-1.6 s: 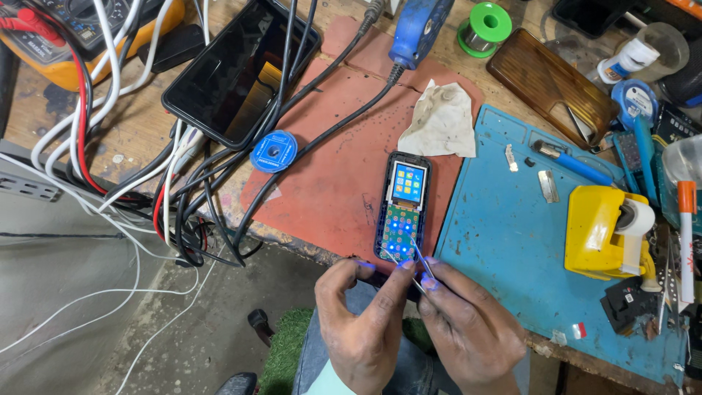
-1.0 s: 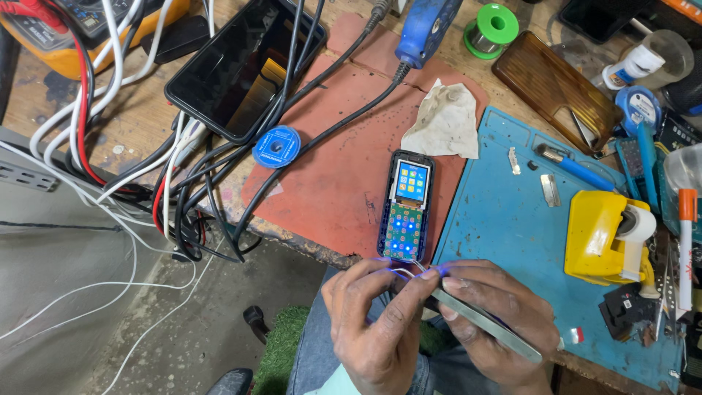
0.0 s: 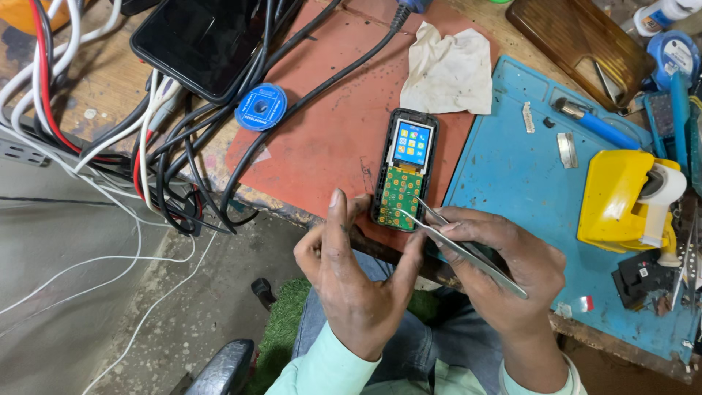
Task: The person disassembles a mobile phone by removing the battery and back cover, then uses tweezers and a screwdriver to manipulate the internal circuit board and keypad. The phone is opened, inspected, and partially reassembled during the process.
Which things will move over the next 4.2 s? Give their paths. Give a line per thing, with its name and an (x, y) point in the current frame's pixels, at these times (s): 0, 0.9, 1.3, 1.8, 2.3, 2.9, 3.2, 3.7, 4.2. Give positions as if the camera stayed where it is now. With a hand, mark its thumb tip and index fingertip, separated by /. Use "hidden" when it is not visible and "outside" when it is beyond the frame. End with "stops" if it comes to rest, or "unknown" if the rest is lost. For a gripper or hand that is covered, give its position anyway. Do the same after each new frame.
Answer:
curved metal tweezers: (466, 251) (445, 244) (440, 248) (441, 247) (435, 248) stops
left hand: (415, 239)/(334, 194) (399, 237)/(378, 211) (399, 237)/(386, 213) (400, 233)/(364, 203) (396, 238)/(397, 215) (396, 241)/(398, 214) stops
right hand: (439, 237)/(452, 224) (424, 234)/(423, 217) (419, 234)/(424, 220) (419, 233)/(425, 219) (414, 236)/(419, 220) stops

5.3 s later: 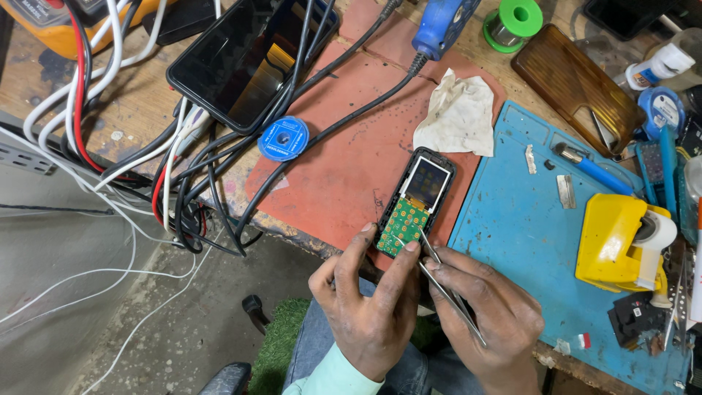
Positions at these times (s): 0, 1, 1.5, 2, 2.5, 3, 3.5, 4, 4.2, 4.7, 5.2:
right hand: (432, 276)/(439, 262) (436, 277)/(443, 263) (430, 277)/(438, 263) (435, 287)/(439, 267) (438, 295)/(441, 265) (435, 297)/(444, 267) (430, 297)/(439, 266) (434, 289)/(440, 265) stops

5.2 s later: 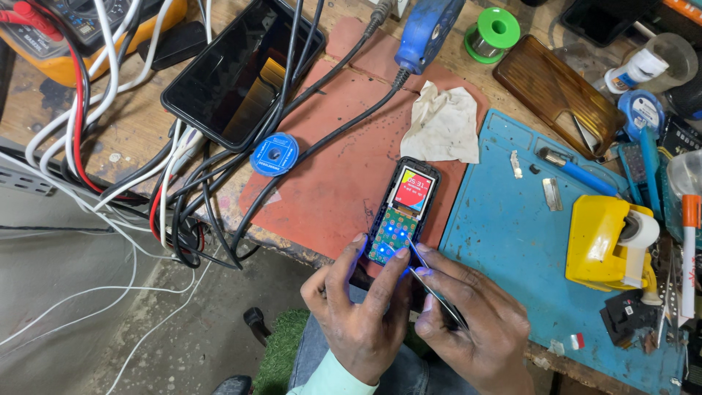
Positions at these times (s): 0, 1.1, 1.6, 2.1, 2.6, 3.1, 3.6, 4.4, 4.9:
right hand: (424, 291)/(430, 268) (425, 299)/(434, 273) (426, 300)/(434, 273) (418, 303)/(430, 274) (423, 296)/(428, 273) (427, 295)/(430, 273) (426, 296)/(432, 275) (424, 300)/(435, 273) (429, 297)/(436, 270)

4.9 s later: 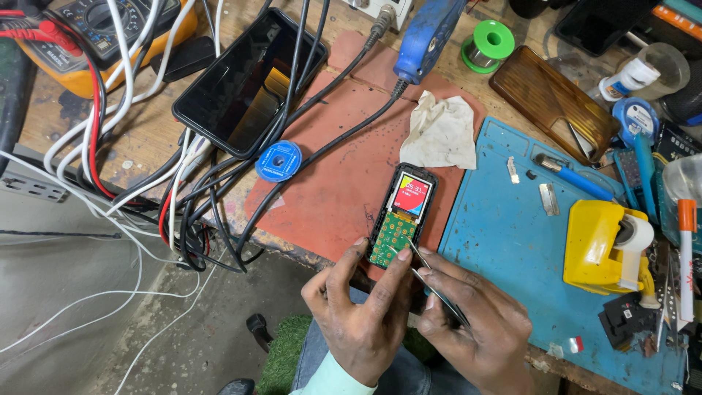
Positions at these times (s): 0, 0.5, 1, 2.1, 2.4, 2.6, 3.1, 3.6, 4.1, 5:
curved metal tweezers: (438, 292) (430, 293) (445, 296) (443, 297) (441, 298) (444, 303) (458, 291) (439, 284) (435, 260) (478, 218)
left hand: (406, 281)/(405, 254) (402, 277)/(390, 253) (403, 276)/(357, 258) (405, 279)/(359, 264) (404, 280)/(359, 265) (410, 282)/(365, 262) (411, 279)/(371, 256) (407, 271)/(380, 253) (402, 260)/(372, 245) (406, 263)/(373, 246)
right hand: (425, 295)/(430, 269) (425, 293)/(429, 267) (431, 301)/(440, 265) (437, 300)/(436, 274) (432, 302)/(435, 277) (435, 304)/(436, 278) (449, 291)/(454, 268) (435, 287)/(435, 265) (443, 285)/(438, 267) (424, 233)/(458, 223)

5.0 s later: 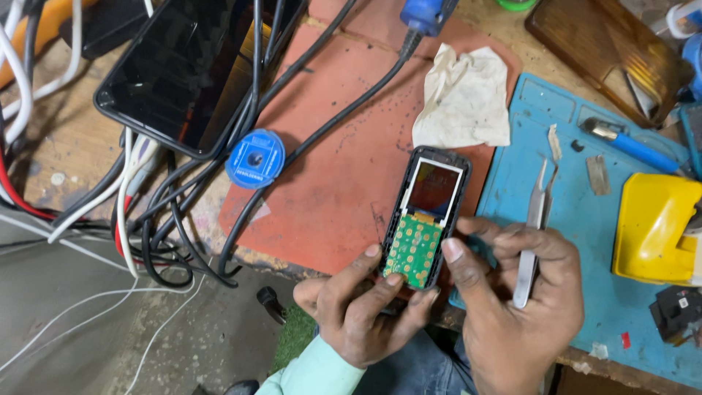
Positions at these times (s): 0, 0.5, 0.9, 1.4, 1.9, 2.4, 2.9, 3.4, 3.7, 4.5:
black keypad phone with exposed circuit board: (424, 221) (441, 232) (437, 261) (400, 274) (400, 265) (399, 267) (399, 267) (397, 267) (396, 266) (402, 277)
curved metal tweezers: (532, 236) (547, 263) (548, 257) (541, 269) (547, 323) (548, 343) (527, 345) (520, 341) (517, 341) (531, 350)
left hand: (432, 288)/(391, 278) (442, 308)/(388, 314) (461, 332)/(394, 293) (376, 323)/(374, 264) (377, 330)/(377, 235) (371, 333)/(375, 236) (369, 330)/(369, 234) (370, 326)/(372, 231) (367, 328)/(372, 231) (367, 325)/(378, 232)
right hand: (456, 253)/(504, 242) (463, 275)/(522, 280) (470, 280)/(520, 272) (485, 300)/(509, 269) (524, 340)/(542, 290) (539, 359)/(551, 309) (501, 344)/(523, 316) (495, 336)/(519, 314) (492, 337)/(516, 314) (517, 354)/(515, 317)

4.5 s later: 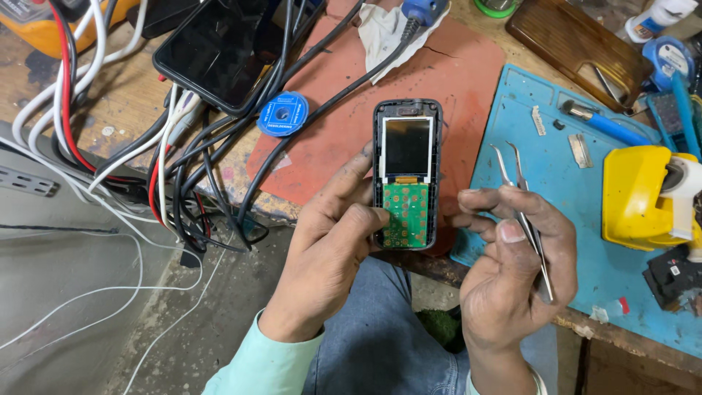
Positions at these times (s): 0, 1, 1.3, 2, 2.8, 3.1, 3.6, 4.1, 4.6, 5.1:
black keypad phone with exposed circuit board: (407, 176) (374, 210) (373, 211) (376, 213) (398, 228) (393, 222) (414, 204) (416, 208) (403, 199) (467, 151)
curved metal tweezers: (526, 223) (463, 221) (456, 220) (575, 220) (536, 283) (498, 256) (491, 278) (514, 260) (530, 253) (608, 262)
red phone battery: hidden (375, 233) (375, 233) (505, 199) (489, 220) stops
yellow SIM card: hidden hidden hidden (383, 222) (408, 238) (403, 226) (413, 219) (407, 221) (401, 223) hidden
left hand: (376, 217)/(385, 143) (344, 180)/(398, 220) (348, 179)/(393, 230) (337, 174)/(427, 178) (356, 182)/(424, 205) (378, 206)/(388, 180) (389, 219)/(403, 159) (414, 227)/(409, 162) (408, 227)/(393, 153) (442, 175)/(474, 116)
right hand: (513, 226)/(510, 200) (366, 293)/(431, 233) (365, 297)/(428, 228) (498, 225)/(544, 223) (565, 313)/(535, 235) (473, 257)/(494, 234) (463, 257)/(481, 247) (498, 248)/(503, 237) (516, 247)/(525, 236) (603, 251)/(605, 244)

